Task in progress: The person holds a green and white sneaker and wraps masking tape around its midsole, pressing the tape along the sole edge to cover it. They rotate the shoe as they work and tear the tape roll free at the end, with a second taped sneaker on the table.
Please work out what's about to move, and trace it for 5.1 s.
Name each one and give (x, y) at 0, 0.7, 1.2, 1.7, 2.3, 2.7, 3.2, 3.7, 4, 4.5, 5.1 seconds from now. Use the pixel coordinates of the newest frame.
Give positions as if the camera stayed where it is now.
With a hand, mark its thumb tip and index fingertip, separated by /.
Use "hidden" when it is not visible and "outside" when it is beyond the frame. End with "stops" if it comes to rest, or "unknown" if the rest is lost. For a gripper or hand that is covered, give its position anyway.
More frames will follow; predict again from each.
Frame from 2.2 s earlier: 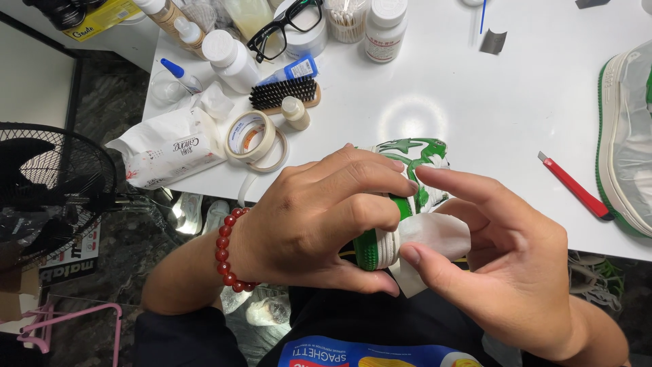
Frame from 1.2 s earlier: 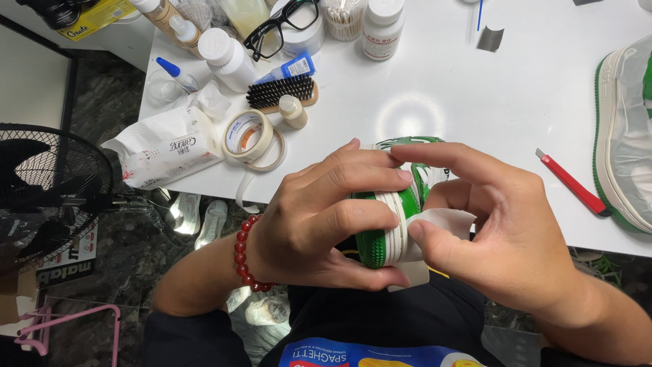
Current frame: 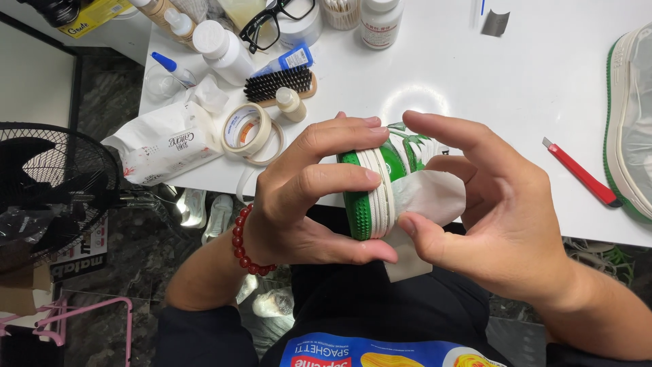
green and white sneaker: (387, 181) (386, 182) (385, 183) (382, 187) (373, 175) (376, 169) (373, 184) (373, 185) (369, 180) (366, 180) (359, 180)
wide masking tape roll: (409, 265) (406, 271) (399, 275) (399, 279) (395, 264) (406, 264) (402, 292) (432, 283) (417, 287) stops
left hand: (396, 267)/(372, 179) (387, 267)/(363, 184) (384, 272)/(360, 190) (389, 276)/(366, 195) (375, 246)/(352, 160) (376, 230)/(367, 128) (376, 235)/(362, 133) (370, 234)/(352, 128) (365, 231)/(341, 127) (365, 232)/(341, 126) (358, 236)/(332, 133)
right hand: (407, 226)/(413, 119) (397, 232)/(408, 133) (394, 240)/(410, 151) (393, 229)/(414, 136) (386, 225)/(420, 123) (404, 200)/(434, 91) (399, 205)/(404, 106) (391, 221)/(440, 98) (387, 223)/(434, 102) (386, 224)/(439, 107) (387, 230)/(426, 107)

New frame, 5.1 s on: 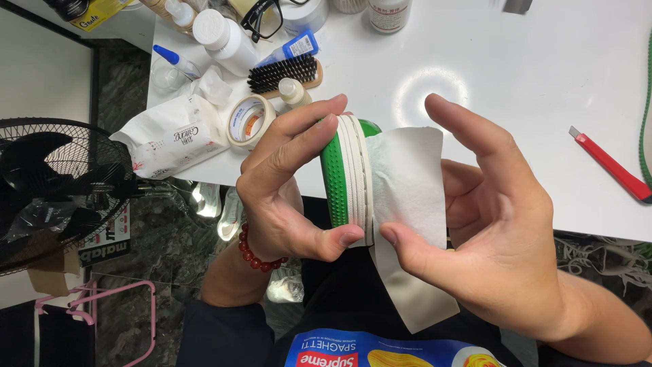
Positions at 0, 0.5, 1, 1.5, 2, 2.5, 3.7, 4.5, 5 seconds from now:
wide masking tape roll: (420, 298) (413, 303) (416, 304) (413, 305) (413, 307) (406, 306) (421, 292) (423, 298) (412, 299)
left hand: (362, 238)/(333, 128) (367, 244)/(333, 135) (366, 249)/(332, 138) (369, 244)/(336, 136) (372, 243)/(336, 138) (368, 237)/(333, 133) (359, 208)/(319, 111) (366, 218)/(325, 123) (369, 220)/(323, 126)
right hand: (392, 233)/(437, 99) (384, 228)/(454, 114) (398, 234)/(449, 118) (394, 230)/(484, 103) (386, 233)/(497, 107) (386, 226)/(495, 104) (392, 214)/(439, 92) (391, 214)/(453, 91) (383, 209)/(433, 97)

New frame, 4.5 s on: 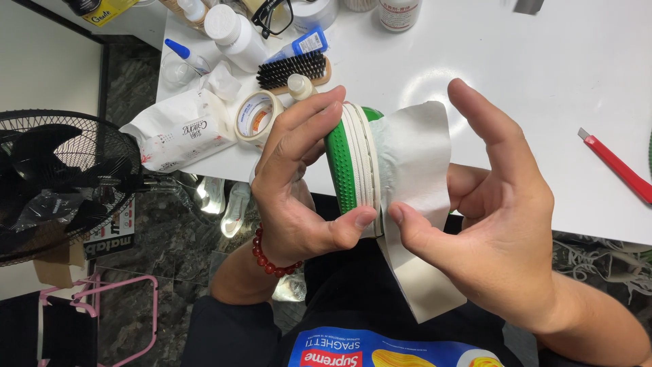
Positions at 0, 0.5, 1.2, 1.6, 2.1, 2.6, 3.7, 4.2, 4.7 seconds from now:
green and white sneaker: (367, 170) (367, 171) (370, 163) (370, 147) (377, 147) (380, 152) (370, 149) stops
wide masking tape roll: (430, 291) (420, 291) (415, 287) (415, 272) (425, 273) (425, 280) (416, 279) (412, 275) (405, 270)
left hand: (374, 211)/(334, 116) (377, 213)/(332, 118) (369, 199)/(334, 105) (349, 173)/(324, 81) (360, 176)/(335, 80) (364, 191)/(341, 89) (357, 184)/(329, 86) (360, 181)/(328, 91) (354, 183)/(323, 83)
right hand: (399, 208)/(464, 85) (391, 202)/(443, 90) (390, 207)/(462, 75) (391, 199)/(461, 71) (396, 200)/(458, 83) (396, 201)/(486, 100) (401, 207)/(477, 91) (395, 207)/(489, 97) (385, 206)/(469, 82)

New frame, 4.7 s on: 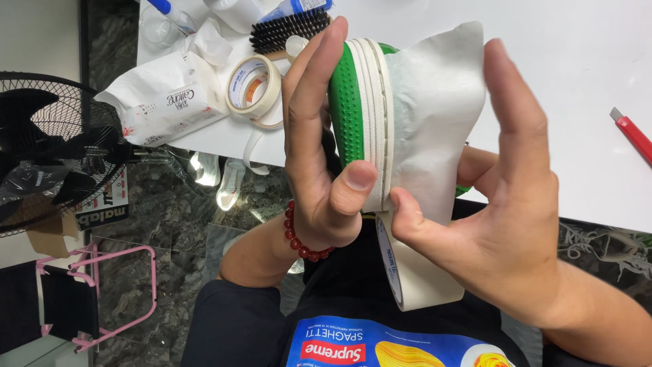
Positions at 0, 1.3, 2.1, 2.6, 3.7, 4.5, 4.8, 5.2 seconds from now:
green and white sneaker: (379, 126) (384, 123) (364, 123) (390, 115) (397, 106) (390, 106) (384, 105) (371, 94)
wide masking tape roll: (419, 267) (429, 272) (413, 271) (428, 259) (430, 242) (433, 241) (436, 232) (427, 252)
left hand: (364, 169)/(329, 45) (364, 158)/(338, 44) (333, 182)/(308, 59) (386, 177)/(326, 61) (387, 164)/(337, 54) (403, 147)/(345, 7) (402, 130)/(335, 17) (394, 129)/(309, 27)
right hand: (396, 193)/(512, 46) (402, 198)/(523, 50) (387, 206)/(498, 86) (405, 199)/(535, 64) (409, 188)/(510, 32) (416, 190)/(516, 42) (417, 187)/(473, 68) (425, 194)/(419, 184)

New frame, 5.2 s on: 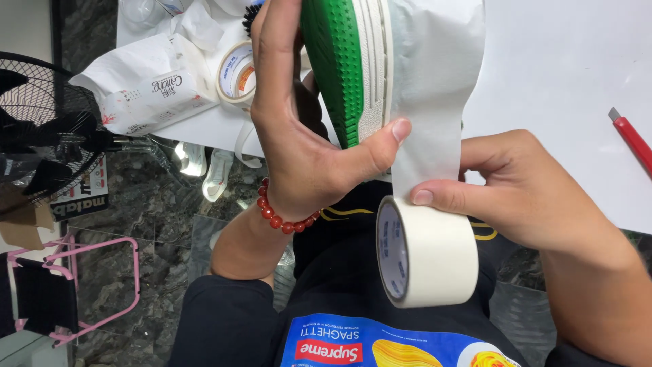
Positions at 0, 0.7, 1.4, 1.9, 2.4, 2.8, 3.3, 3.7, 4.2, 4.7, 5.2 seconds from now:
green and white sneaker: (375, 87) (361, 60) (385, 70) (386, 97) (386, 103) (386, 107) (368, 110) (372, 112) (379, 115) (371, 121) (390, 125)
wide masking tape roll: (427, 251) (436, 201) (421, 218) (416, 278) (413, 291) (413, 293) (403, 295) (402, 295) (408, 293) (410, 297) (401, 275)
left hand: (398, 125)/(308, 11) (383, 91)/outside (402, 99)/outside (402, 147)/(315, 2) (396, 176)/(312, 17) (410, 185)/(309, 13) (388, 167)/(296, 9) (396, 170)/(302, 9) (407, 180)/(301, 7) (396, 216)/(292, 25) (408, 225)/(326, 33)
right hand: (426, 191)/(419, 181) (428, 167)/(408, 141) (419, 120)/(429, 95) (416, 179)/(433, 135) (415, 192)/(428, 143) (411, 203)/(427, 137) (396, 213)/(461, 124) (405, 217)/(446, 139) (396, 205)/(465, 131) (398, 217)/(463, 150) (411, 202)/(465, 141)

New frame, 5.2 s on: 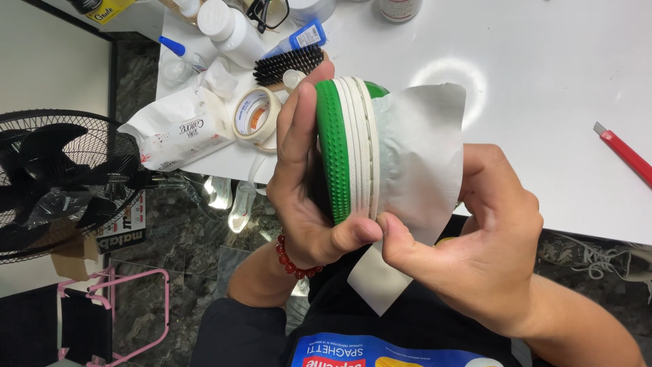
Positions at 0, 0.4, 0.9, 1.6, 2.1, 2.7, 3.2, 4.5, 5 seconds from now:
green and white sneaker: (362, 153) (367, 167) (373, 175) (363, 127) (370, 128) (368, 126) (345, 124) (362, 131) (357, 132)
wide masking tape roll: (379, 281) (375, 273) (372, 263) (403, 271) (404, 265) (424, 259) (450, 262) (455, 288) (441, 287)
left hand: (372, 234)/(308, 83) (377, 249)/(318, 123) (380, 255)/(328, 140) (378, 139)/(303, 42) (378, 128)/(329, 53) (388, 152)/(316, 59) (383, 165)/(265, 57) (399, 182)/(287, 59) (395, 177)/(280, 57)
right hand: (386, 217)/(428, 163) (392, 217)/(424, 160) (402, 210)/(420, 172) (391, 188)/(411, 150) (399, 192)/(402, 167) (406, 205)/(412, 165) (420, 191)/(398, 173) (411, 207)/(413, 175) (410, 213)/(413, 182)

